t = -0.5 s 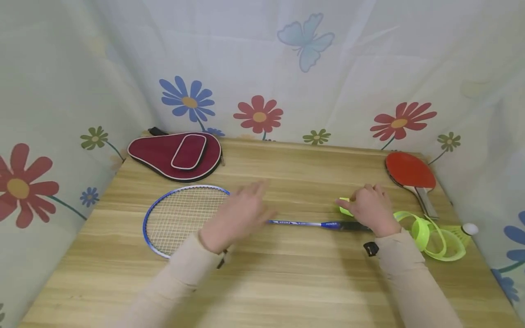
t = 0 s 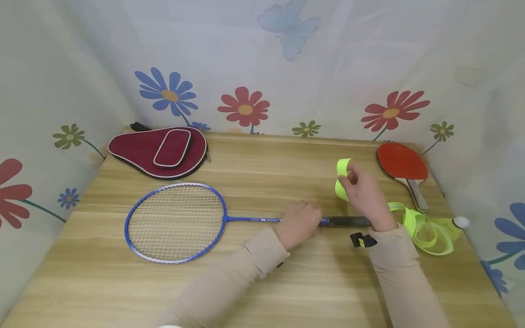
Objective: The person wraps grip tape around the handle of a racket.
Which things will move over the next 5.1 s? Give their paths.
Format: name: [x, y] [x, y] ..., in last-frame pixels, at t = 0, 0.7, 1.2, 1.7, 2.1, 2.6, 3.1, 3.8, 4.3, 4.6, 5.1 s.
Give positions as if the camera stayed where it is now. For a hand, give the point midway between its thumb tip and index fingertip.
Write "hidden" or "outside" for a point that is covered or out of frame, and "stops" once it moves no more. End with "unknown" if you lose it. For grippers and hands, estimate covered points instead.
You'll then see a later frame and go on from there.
blue badminton racket: [256, 220] [238, 184] [213, 171] [177, 162] [196, 168] [206, 169] [203, 173] [202, 169] [206, 171] [196, 168] [207, 172]
neon yellow grip tape: [395, 209] [391, 177] [388, 187] [385, 196] [328, 166] [323, 165] [324, 165] [306, 163] [302, 161] [301, 159] [301, 156]
left hand: [309, 221] [305, 173] [285, 148] [266, 153] [275, 146] [274, 140] [282, 146] [281, 155] [283, 151] [283, 149] [279, 149]
right hand: [334, 177] [337, 158] unknown

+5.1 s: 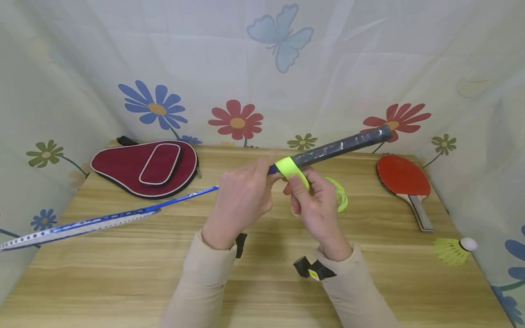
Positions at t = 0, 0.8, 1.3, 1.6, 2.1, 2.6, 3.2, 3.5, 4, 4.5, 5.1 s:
blue badminton racket: [194, 194] [185, 190] [190, 191] [187, 194] [185, 187] [174, 188] [179, 188] [190, 188] [203, 165] [190, 176] [176, 167]
neon yellow grip tape: [297, 175] [292, 180] [292, 181] [291, 183] [291, 183] [291, 181] [292, 186] [304, 182] [324, 178] [310, 179] [308, 174]
left hand: [272, 169] [266, 172] [268, 180] [269, 185] [274, 184] [269, 177] [269, 188] [282, 180] [296, 183] [294, 176] [291, 169]
right hand: [282, 182] [275, 187] [277, 178] [275, 181] [276, 186] [275, 186] [278, 184] [289, 182] [308, 182] [294, 184] [291, 178]

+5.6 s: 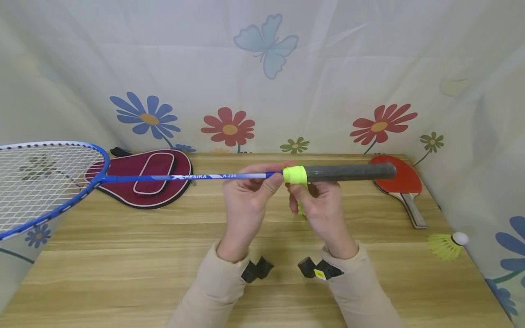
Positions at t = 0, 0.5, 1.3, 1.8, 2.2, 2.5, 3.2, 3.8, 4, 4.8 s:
blue badminton racket: [160, 178] [166, 177] [173, 173] [164, 183] [163, 174] [161, 171] [161, 170] [158, 176] [159, 177] [174, 165]
right hand: [282, 181] [289, 175] [285, 179] [289, 170] [289, 176] [294, 177] [291, 177] [288, 181] [288, 180] [294, 188]

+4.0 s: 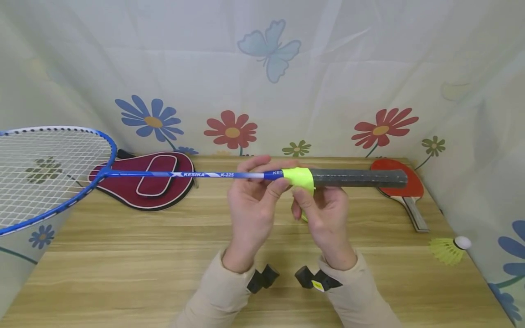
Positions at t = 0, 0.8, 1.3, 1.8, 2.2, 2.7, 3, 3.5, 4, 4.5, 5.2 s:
blue badminton racket: [164, 174] [178, 163] [155, 173] [167, 166] [169, 166] [163, 164] [170, 167] [173, 172] [172, 174] [171, 172] [170, 168]

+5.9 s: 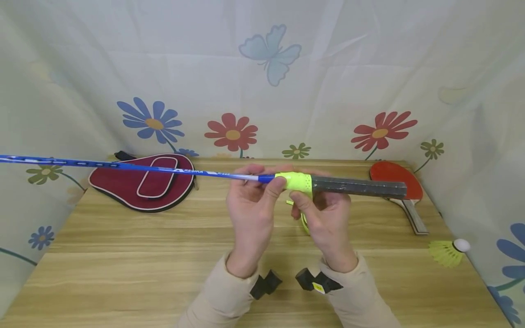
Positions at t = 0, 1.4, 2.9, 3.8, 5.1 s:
blue badminton racket: [168, 169] [165, 172] [161, 169] [160, 172] [159, 178]

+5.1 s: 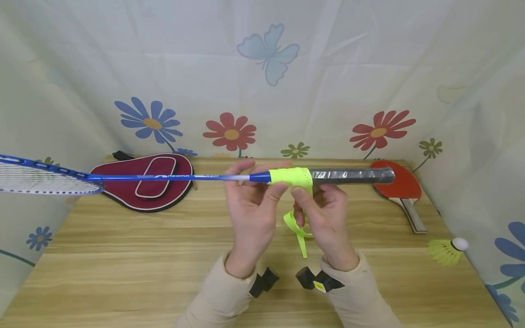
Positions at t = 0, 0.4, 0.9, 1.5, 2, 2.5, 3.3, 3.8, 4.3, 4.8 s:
blue badminton racket: [156, 178] [157, 174] [165, 169] [150, 175] [159, 173] [166, 166] [163, 169] stops

